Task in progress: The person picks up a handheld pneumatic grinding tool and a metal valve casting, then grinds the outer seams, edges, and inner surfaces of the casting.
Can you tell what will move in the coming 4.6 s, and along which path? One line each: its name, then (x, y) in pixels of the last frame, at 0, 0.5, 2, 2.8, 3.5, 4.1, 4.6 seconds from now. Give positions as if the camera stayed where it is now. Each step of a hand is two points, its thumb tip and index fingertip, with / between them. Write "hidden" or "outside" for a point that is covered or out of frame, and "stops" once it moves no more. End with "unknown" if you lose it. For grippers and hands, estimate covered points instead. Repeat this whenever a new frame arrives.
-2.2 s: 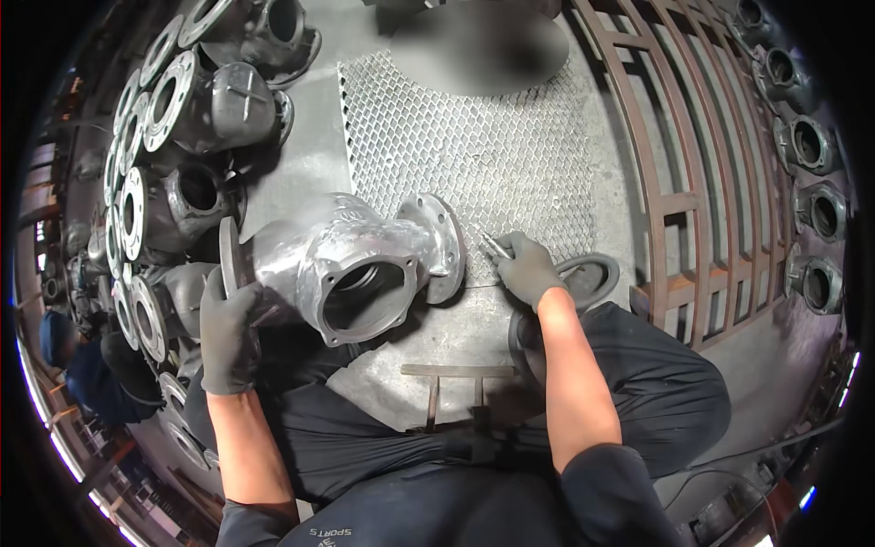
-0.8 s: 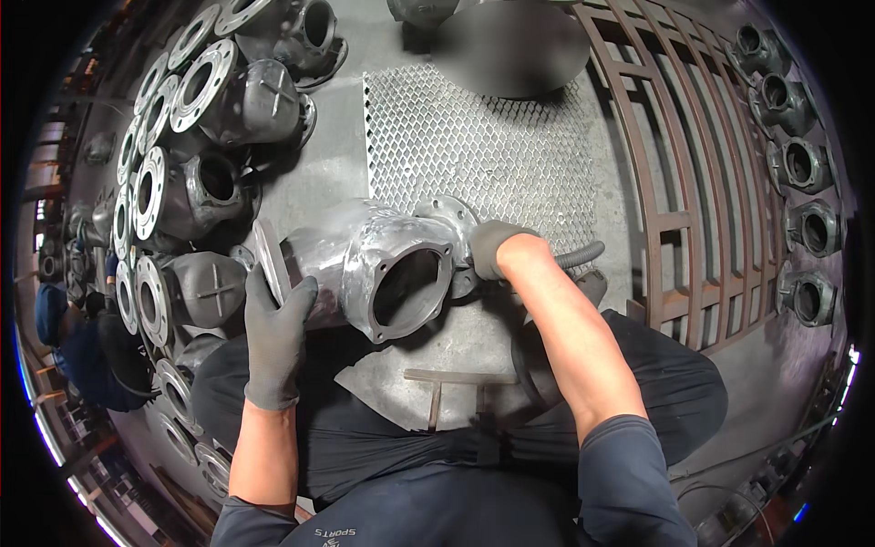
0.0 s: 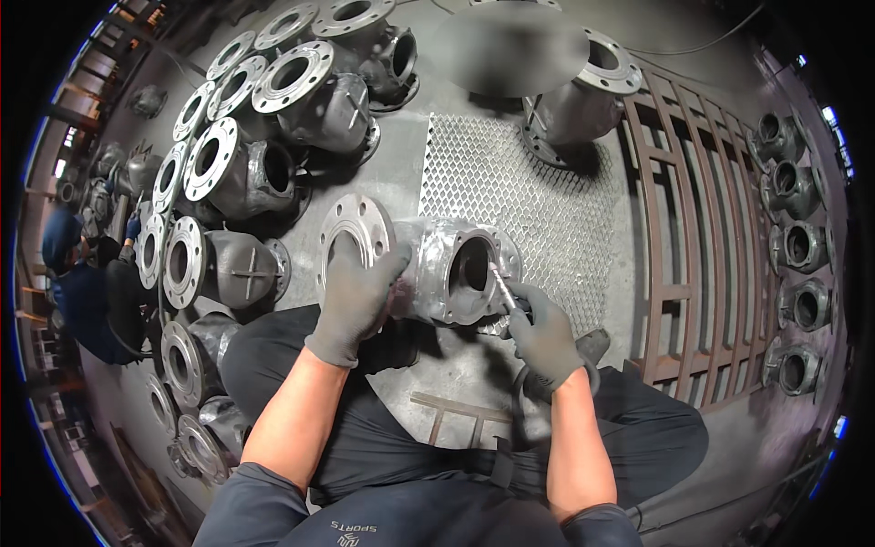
flanged metal valve casting: (427, 269) (422, 282) (432, 264) (488, 223) (515, 255) (507, 262) (483, 278)
pneumatic grinder with air hose: (509, 297) (470, 277) (600, 286) (628, 288) (598, 300) (615, 263) (589, 267)
left hand: (403, 249)/(383, 238) (412, 259)/(374, 240) (419, 251)/(386, 209) (576, 232)/(568, 222) (438, 205)/(429, 218) (414, 213)/(439, 234) (399, 229)/(424, 255)
right hand: (516, 309)/(510, 290) (468, 300)/(473, 280) (601, 305)/(593, 279) (635, 312)/(636, 289) (579, 299)/(591, 297) (600, 268)/(606, 264) (575, 272)/(576, 269)

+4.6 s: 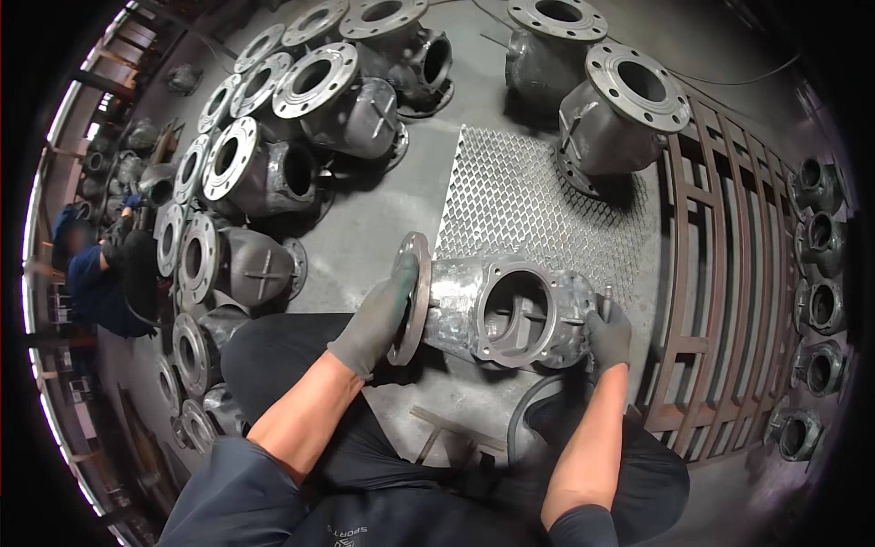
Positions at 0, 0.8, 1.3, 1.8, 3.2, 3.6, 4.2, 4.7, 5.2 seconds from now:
flanged metal valve casting: (492, 312) (455, 350) (438, 344) (442, 346) (448, 334) stops
pneumatic grinder with air hose: (606, 308) (487, 366) (443, 377) (464, 394) (484, 368) (483, 369) (478, 379) (447, 374) (474, 382)
left hand: (407, 259)/(433, 284) (432, 354)/(415, 349) (390, 347)/(389, 346) (408, 341)/(405, 334) (422, 317)/(413, 311) (429, 317)/(410, 313) (430, 316)/(411, 309) (424, 312)/(408, 307) (419, 306)/(410, 312)
right hand: (591, 312)/(593, 307) (491, 384)/(491, 357) (449, 399)/(450, 371) (466, 413)/(467, 380) (512, 389)/(510, 379) (504, 392)/(504, 375) (472, 399)/(483, 380) (443, 391)/(458, 363) (467, 404)/(474, 381)

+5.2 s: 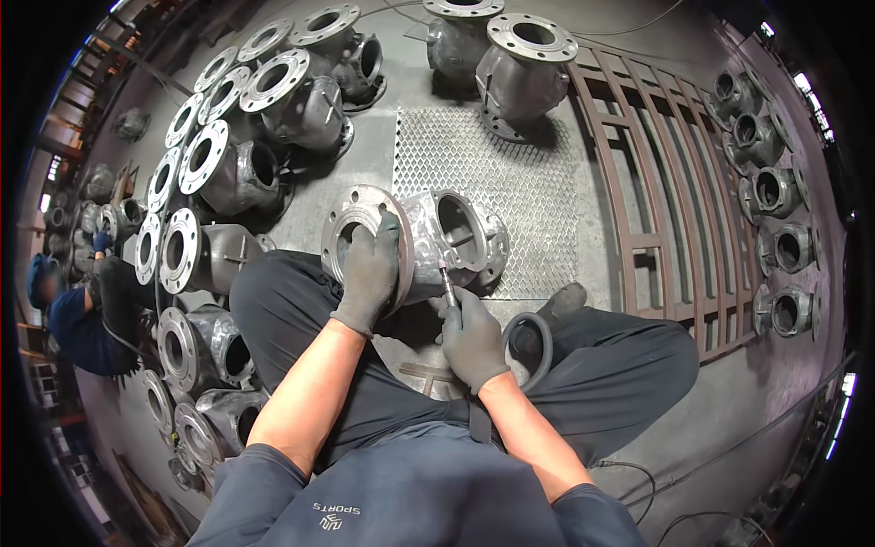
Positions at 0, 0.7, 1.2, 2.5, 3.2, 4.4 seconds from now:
flanged metal valve casting: (418, 243) (418, 244) (419, 245) (494, 263) (504, 250) (504, 264)
pneumatic grinder with air hose: (450, 291) (463, 294) (467, 293) (586, 270) (570, 280) (529, 308)
left hand: (387, 218)/(380, 239) (392, 216)/(383, 238) (396, 221)/(380, 238) (476, 229)/(462, 238) (506, 238)/(482, 247) (485, 260)/(466, 262)
right hand: (449, 313)/(450, 293) (466, 311)/(466, 291) (471, 308)/(471, 291) (568, 282)/(571, 277) (596, 300)/(584, 271) (546, 330)/(547, 328)

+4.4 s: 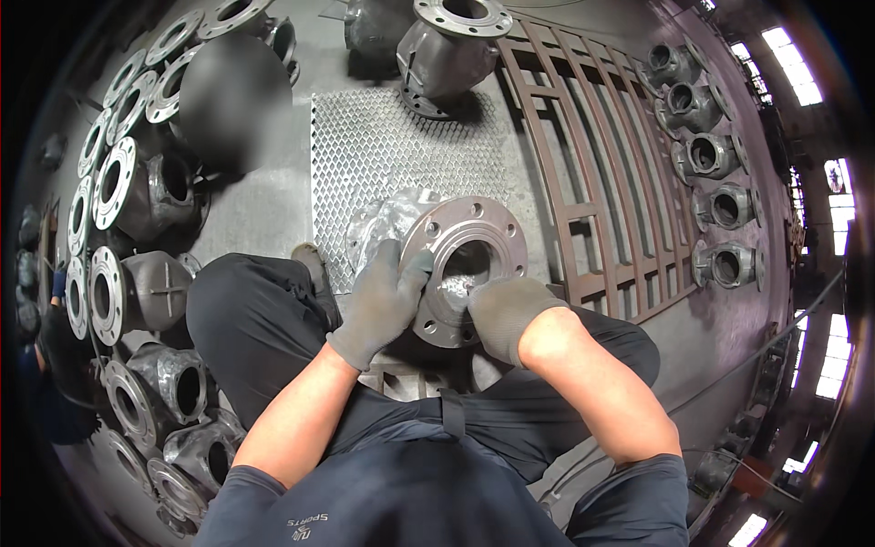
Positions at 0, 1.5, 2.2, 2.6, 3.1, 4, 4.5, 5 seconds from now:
flanged metal valve casting: (444, 260) (449, 259) (441, 250) (444, 225) (434, 212) (311, 230) (295, 240) (315, 223)
pneumatic grinder with air hose: (476, 301) (464, 300) (480, 264) (544, 207) (542, 180) (356, 163) (331, 183) (366, 163)
left hand: (425, 259)/(403, 261) (415, 257)/(397, 262) (408, 246)/(398, 251) (430, 214)/(409, 186) (440, 233)/(411, 168) (246, 238)/(247, 231) (232, 239)/(238, 233) (253, 226)/(261, 227)
right hand: (497, 322)/(497, 318) (472, 324)/(480, 313) (500, 286)/(487, 271) (521, 212)/(523, 217) (522, 185)/(525, 199) (332, 184)/(350, 192) (312, 206)/(327, 203) (345, 179)/(355, 180)

